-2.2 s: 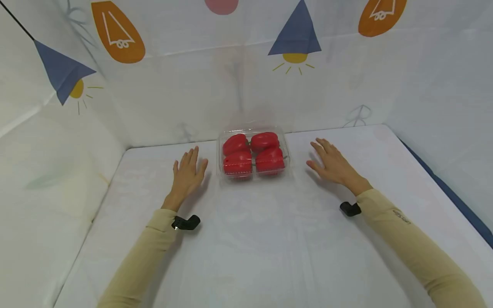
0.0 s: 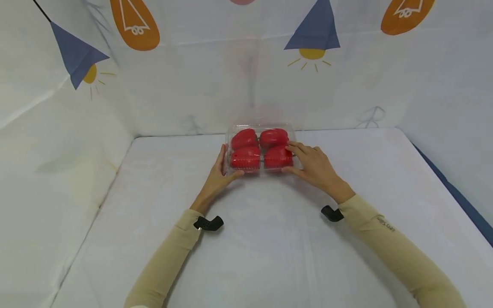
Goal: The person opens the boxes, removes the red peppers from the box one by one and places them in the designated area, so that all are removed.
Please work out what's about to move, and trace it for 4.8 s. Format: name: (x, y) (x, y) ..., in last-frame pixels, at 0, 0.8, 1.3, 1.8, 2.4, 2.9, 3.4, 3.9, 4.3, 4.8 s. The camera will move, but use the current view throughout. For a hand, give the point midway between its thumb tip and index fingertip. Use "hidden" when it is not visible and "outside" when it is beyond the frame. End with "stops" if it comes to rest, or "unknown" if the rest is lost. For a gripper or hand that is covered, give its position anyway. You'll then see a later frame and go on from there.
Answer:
clear plastic clamshell box lid: (261, 144) (261, 144) (261, 144) (262, 144) (263, 146) (263, 144) (264, 136) (267, 119) (266, 111) (262, 104)
right hand: (286, 159) (287, 160) (289, 159) (289, 160) (293, 162) (294, 159) (299, 143) (304, 118) (305, 104) (301, 100)

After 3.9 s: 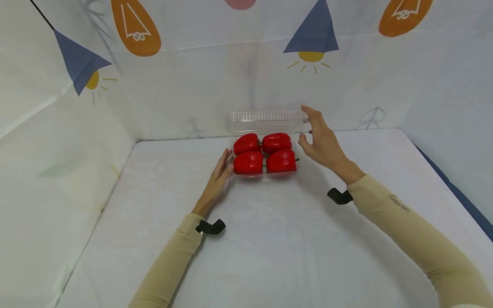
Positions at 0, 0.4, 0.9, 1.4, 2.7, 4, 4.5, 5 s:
clear plastic clamshell box lid: (267, 121) (266, 113) (263, 106) stops
right hand: (304, 120) (304, 106) (301, 102) (300, 104) (290, 135) (286, 162) (288, 163) (290, 160)

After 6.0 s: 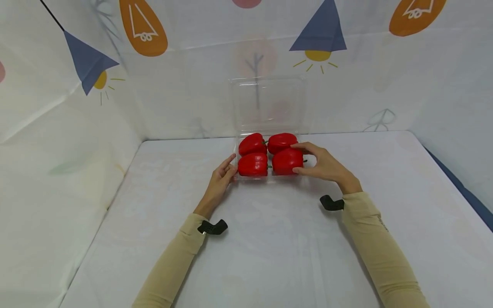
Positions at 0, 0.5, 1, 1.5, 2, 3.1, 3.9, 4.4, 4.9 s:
red bell pepper: (288, 161) (290, 159) (293, 157) (297, 153) (304, 146) (320, 138) (324, 143) (321, 146) (320, 146)
right hand: (295, 159) (298, 153) (300, 152) (306, 147) (314, 143) (331, 135) (333, 139) (330, 141) (329, 141)

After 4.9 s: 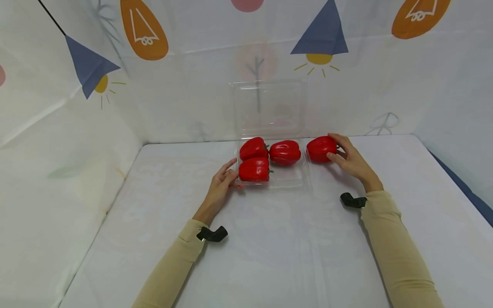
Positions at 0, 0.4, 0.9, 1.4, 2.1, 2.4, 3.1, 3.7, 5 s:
right hand: (331, 145) (331, 145) (335, 140) (334, 135) (309, 143) (296, 149) (288, 154) (288, 152) (296, 147)

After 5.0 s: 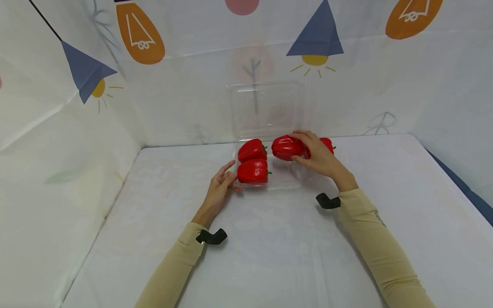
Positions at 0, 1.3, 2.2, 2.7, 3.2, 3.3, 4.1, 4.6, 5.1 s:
red bell pepper: (288, 148) (302, 141) (316, 137) (322, 135) (327, 134) (329, 135) (343, 134) (355, 137) (362, 141)
right hand: (293, 148) (309, 141) (323, 137) (329, 135) (335, 134) (336, 134) (351, 132) (363, 133) (371, 137)

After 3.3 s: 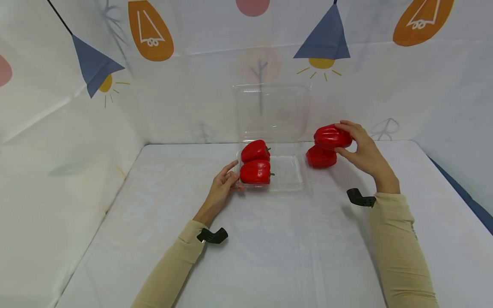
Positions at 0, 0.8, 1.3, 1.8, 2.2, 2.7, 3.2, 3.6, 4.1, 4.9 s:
red bell pepper: (334, 138) (348, 137) (359, 141) (366, 146) (363, 149) (358, 154) stops
right hand: (341, 138) (356, 136) (368, 138) (375, 141) (371, 145) (365, 152) (362, 152) (359, 151) (361, 151) (360, 146)

